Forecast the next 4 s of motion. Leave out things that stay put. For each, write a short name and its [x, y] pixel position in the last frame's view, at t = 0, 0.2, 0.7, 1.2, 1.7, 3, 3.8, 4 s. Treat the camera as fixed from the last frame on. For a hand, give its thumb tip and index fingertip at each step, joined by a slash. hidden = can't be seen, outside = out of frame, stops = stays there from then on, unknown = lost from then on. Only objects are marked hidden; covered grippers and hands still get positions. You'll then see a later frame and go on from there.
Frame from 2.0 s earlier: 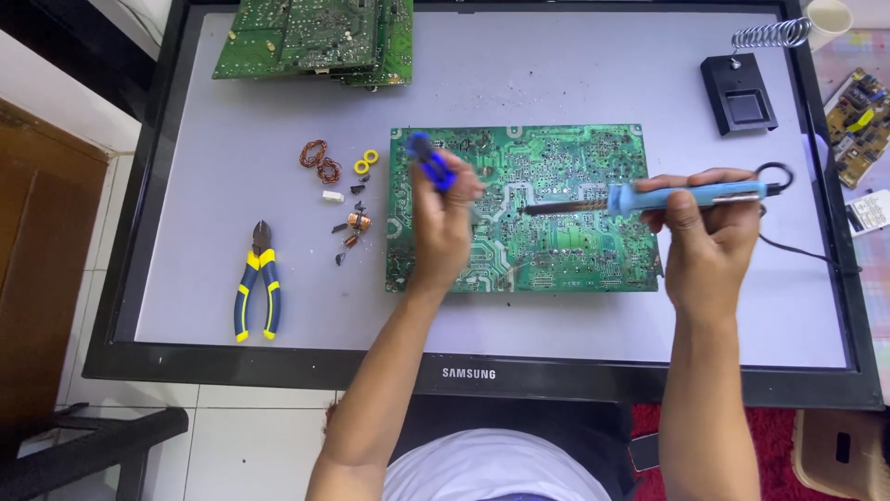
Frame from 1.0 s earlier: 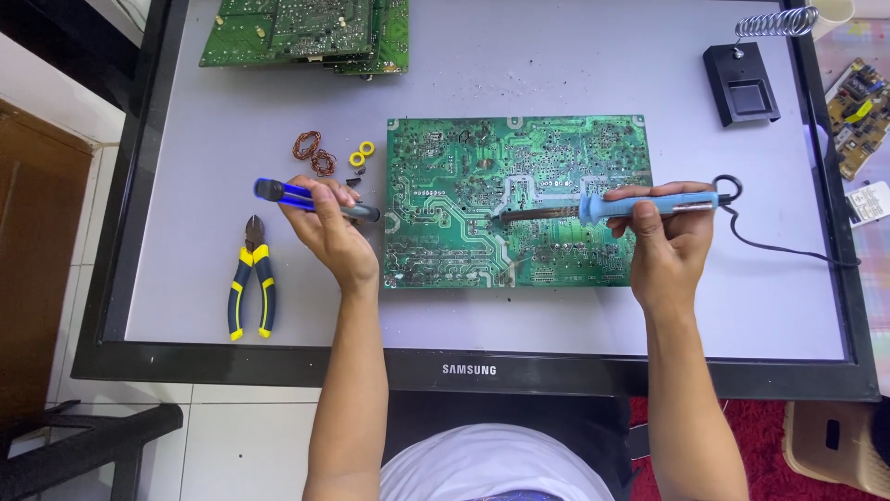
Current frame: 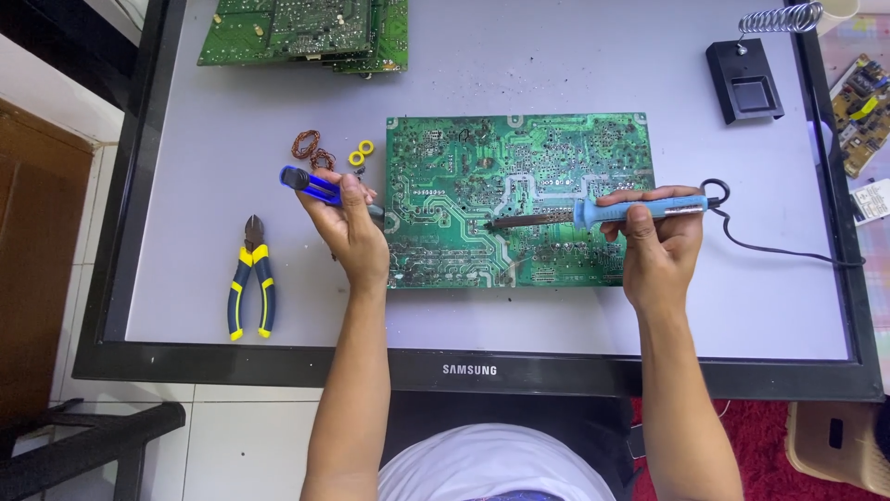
light blue soldering iron: [604, 213] [608, 214] [615, 213] [604, 206] [600, 201] [588, 202] [600, 208] [599, 210]
blue and gray desoldering pump: [334, 195] [332, 195] [333, 196] [333, 194] [333, 193] [414, 201] [393, 199] [399, 196]
left hand: [345, 180]/[340, 180] [345, 180]/[340, 179] [346, 180]/[341, 180] [347, 181]/[342, 181] [348, 180]/[343, 180] [436, 196]/[430, 179] [383, 193]/[421, 180] [391, 191]/[414, 172]
right hand: [637, 202]/[650, 196] [644, 202]/[656, 198] [649, 198]/[663, 194] [635, 190]/[651, 183] [624, 190]/[645, 180] [599, 196]/[621, 179] [613, 208]/[634, 192] [613, 206]/[635, 192]

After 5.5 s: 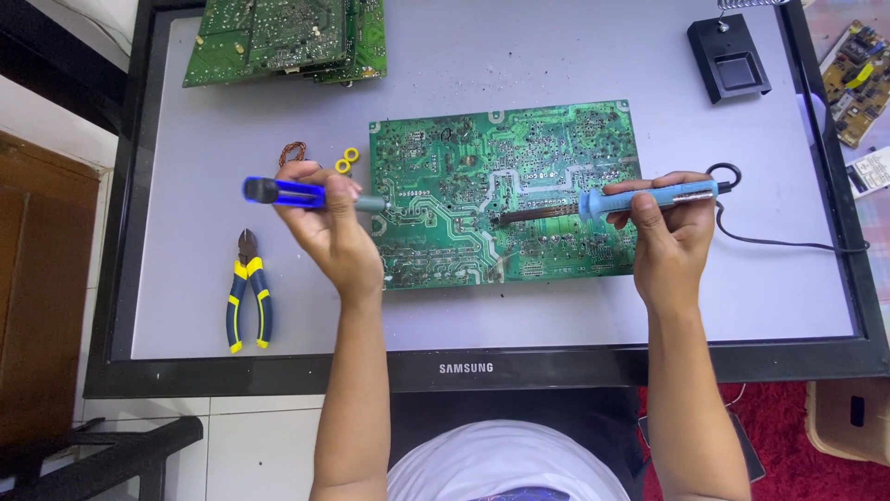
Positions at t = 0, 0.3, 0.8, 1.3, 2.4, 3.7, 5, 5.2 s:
light blue soldering iron: [609, 203] [608, 201] [608, 201] [604, 203] [604, 175] [596, 167] stops
blue and gray desoldering pump: [316, 196] [298, 205] [300, 208] [310, 202] stops
left hand: [332, 179]/[312, 167] [313, 187]/[288, 181] [307, 189]/[288, 185] [322, 187]/[305, 181] [325, 188]/[311, 181] stops
right hand: [644, 191]/[663, 185] [642, 188]/[659, 182] [643, 189]/[658, 183] [638, 191]/[655, 185] [632, 161]/[658, 152] [623, 148]/[646, 137] stops

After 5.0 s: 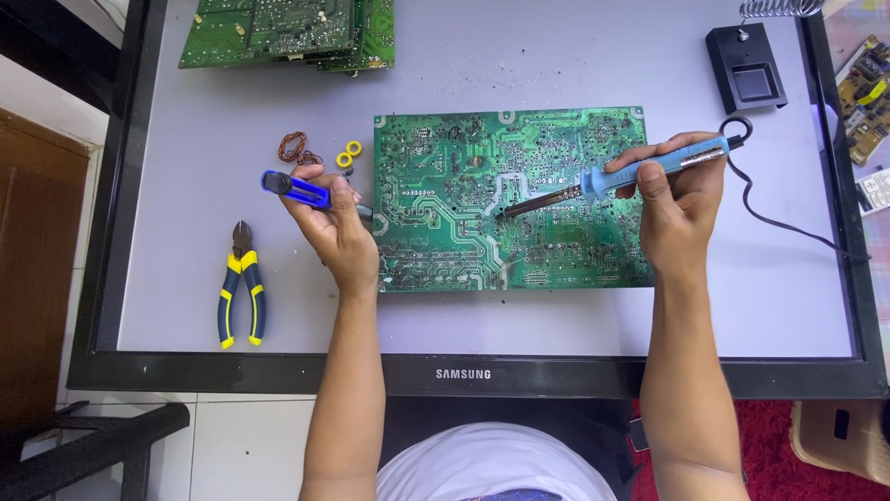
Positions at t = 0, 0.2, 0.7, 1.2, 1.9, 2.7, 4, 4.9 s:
light blue soldering iron: [615, 178] [611, 179] [612, 176] [619, 172] [619, 172] [632, 167] [646, 176] [639, 172]
right hand: [646, 160]/[669, 150] [644, 160]/[662, 151] [646, 157]/[665, 148] [655, 152]/[672, 144] [655, 151]/[671, 143] [669, 149]/[689, 145] [676, 156]/[701, 145] [670, 152]/[692, 143]

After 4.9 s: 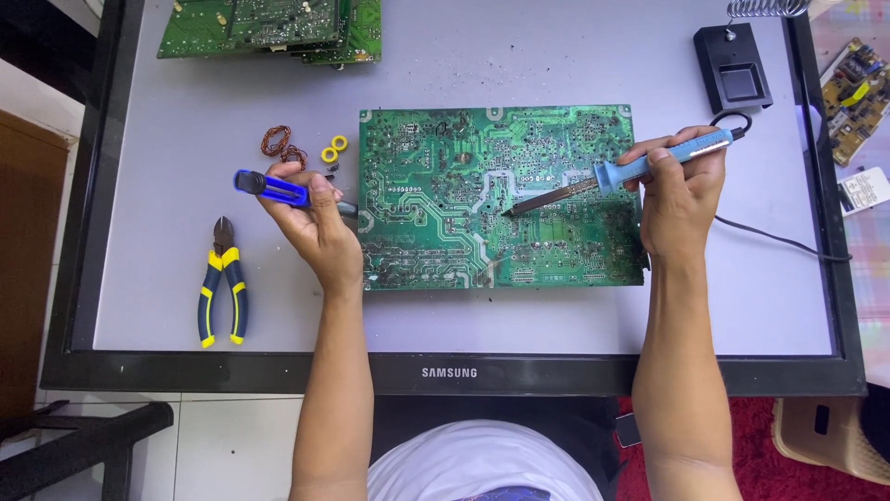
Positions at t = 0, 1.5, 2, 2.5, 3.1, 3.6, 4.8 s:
light blue soldering iron: [624, 171] [633, 175] [623, 177] [629, 174] [620, 176] [627, 174] [661, 172]
right hand: [655, 151]/[677, 143] [666, 152]/[691, 146] [653, 157]/[679, 149] [663, 152]/[689, 147] [649, 150]/[676, 145] [656, 147]/[683, 141] [695, 149]/[724, 144]

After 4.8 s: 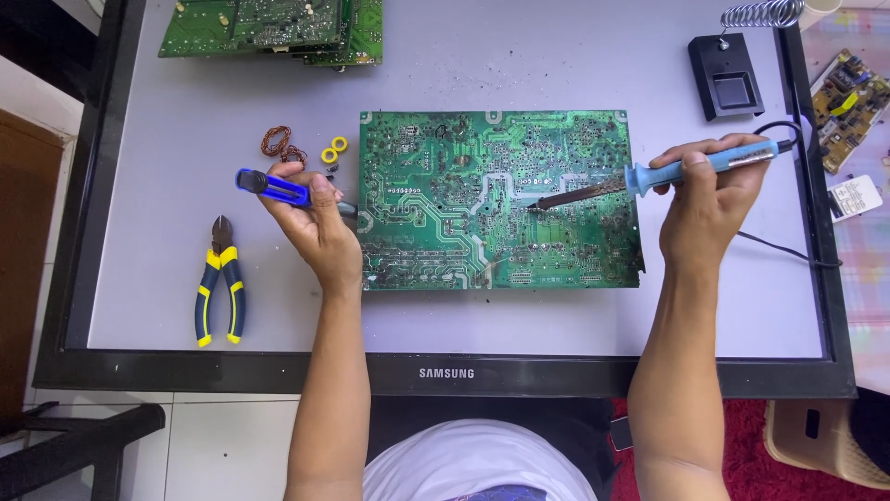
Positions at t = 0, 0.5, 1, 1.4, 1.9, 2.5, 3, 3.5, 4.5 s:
light blue soldering iron: [656, 175] [652, 178] [647, 180] [645, 186] [643, 184] [646, 177] [648, 170] [651, 161] [643, 157]
right hand: [690, 153]/[718, 149] [688, 151]/[715, 148] [682, 154]/[711, 154] [679, 161]/[713, 159] [669, 156]/[713, 159] [669, 152]/[716, 148] [670, 144]/[713, 130] [696, 135]/[704, 143] [683, 125]/[697, 127]

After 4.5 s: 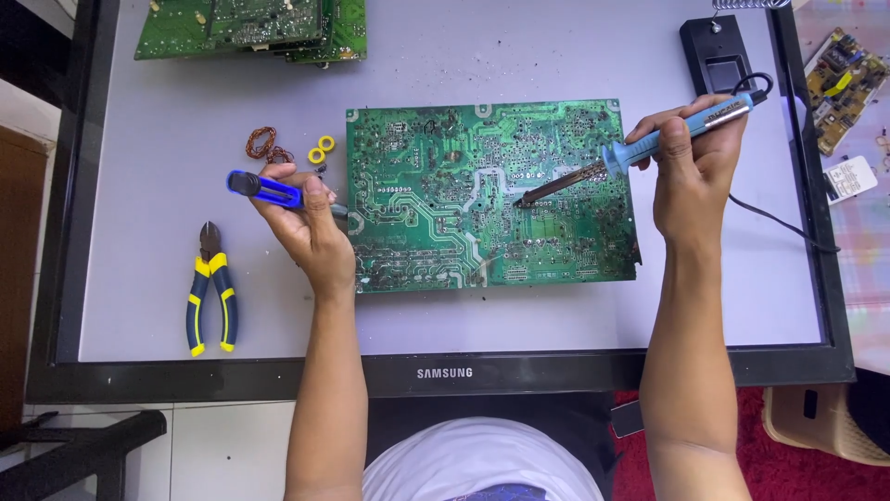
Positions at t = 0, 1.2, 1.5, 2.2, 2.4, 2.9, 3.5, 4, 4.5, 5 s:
light blue soldering iron: [636, 149] [637, 156] [636, 149] [627, 158] [626, 162] [623, 161] [639, 168] [650, 169] [637, 177] [646, 173]
blue and gray desoldering pump: [292, 196] [292, 197] [290, 196] [294, 205] [295, 214] [303, 203] [281, 200] [464, 169] [447, 174] [480, 170]
left hand: [308, 184]/[292, 174] [309, 184]/[290, 175] [309, 181]/[290, 174] [306, 194]/[300, 191] [261, 233]/[310, 213] [295, 198]/[334, 200] [275, 189]/[301, 180] [452, 163]/[491, 160] [429, 164]/[464, 159] [509, 168]/[502, 150]
right hand: [675, 115]/[689, 116] [675, 126]/[693, 125] [663, 123]/[685, 119] [641, 147]/[668, 128] [639, 151]/[666, 136] [632, 150]/[660, 133] [654, 156]/[687, 140] [666, 151]/[691, 144] [625, 174]/[659, 156] [648, 157]/[681, 149]

